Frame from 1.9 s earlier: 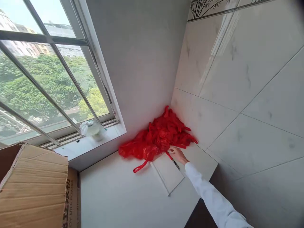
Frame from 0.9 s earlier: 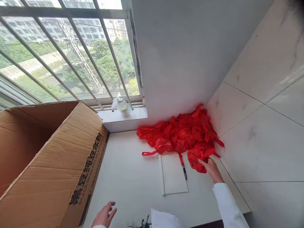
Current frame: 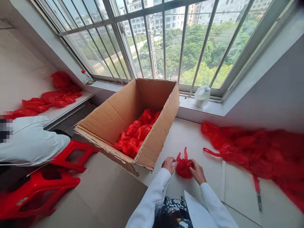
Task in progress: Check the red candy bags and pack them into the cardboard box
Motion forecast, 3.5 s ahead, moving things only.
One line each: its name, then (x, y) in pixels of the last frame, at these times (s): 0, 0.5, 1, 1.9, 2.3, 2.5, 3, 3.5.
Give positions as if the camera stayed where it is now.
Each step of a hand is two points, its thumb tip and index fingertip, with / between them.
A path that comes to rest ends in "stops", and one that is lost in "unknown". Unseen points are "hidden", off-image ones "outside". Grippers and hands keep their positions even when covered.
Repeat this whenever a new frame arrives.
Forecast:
red plastic candy bag: (184, 167) (185, 165) (186, 163) (186, 165) (186, 165) (185, 164) (184, 163) (186, 161)
left hand: (175, 167)/(177, 164) (184, 162)/(185, 159) (179, 160)/(184, 158) (183, 161)/(184, 159) (183, 163)/(182, 163) (182, 160)/(179, 161) (176, 157)/(175, 155) (178, 150)/(179, 151)
right hand: (191, 168)/(187, 162) (190, 166)/(186, 161) (188, 165)/(186, 160) (188, 161)/(188, 163) (190, 162)/(189, 162) (191, 161)/(189, 160) (199, 163)/(196, 158) (196, 157)/(196, 157)

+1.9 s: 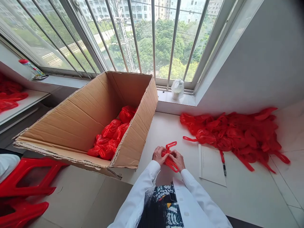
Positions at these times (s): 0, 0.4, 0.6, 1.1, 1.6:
left hand: (166, 155)/(166, 152) (166, 157)/(165, 157) (165, 154)/(162, 156) (159, 152)/(158, 151) (160, 145)/(161, 146)
right hand: (170, 154)/(170, 155) (172, 154)/(171, 155) (173, 153)/(171, 153) (180, 153)/(177, 150) (177, 148)/(176, 149)

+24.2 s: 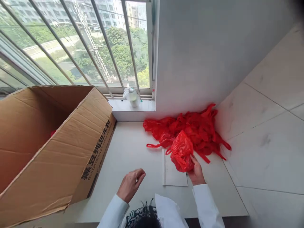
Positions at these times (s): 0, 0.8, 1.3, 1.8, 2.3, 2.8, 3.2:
red plastic candy bag: hidden (124, 180) (125, 184) (131, 183) (129, 183) (132, 174) (128, 181)
left hand: (146, 173)/(145, 178) (117, 186)/(119, 178) (119, 184)/(119, 183) (116, 183)/(119, 177) (125, 183)/(128, 178) (115, 173)/(117, 175) (109, 193)/(115, 192)

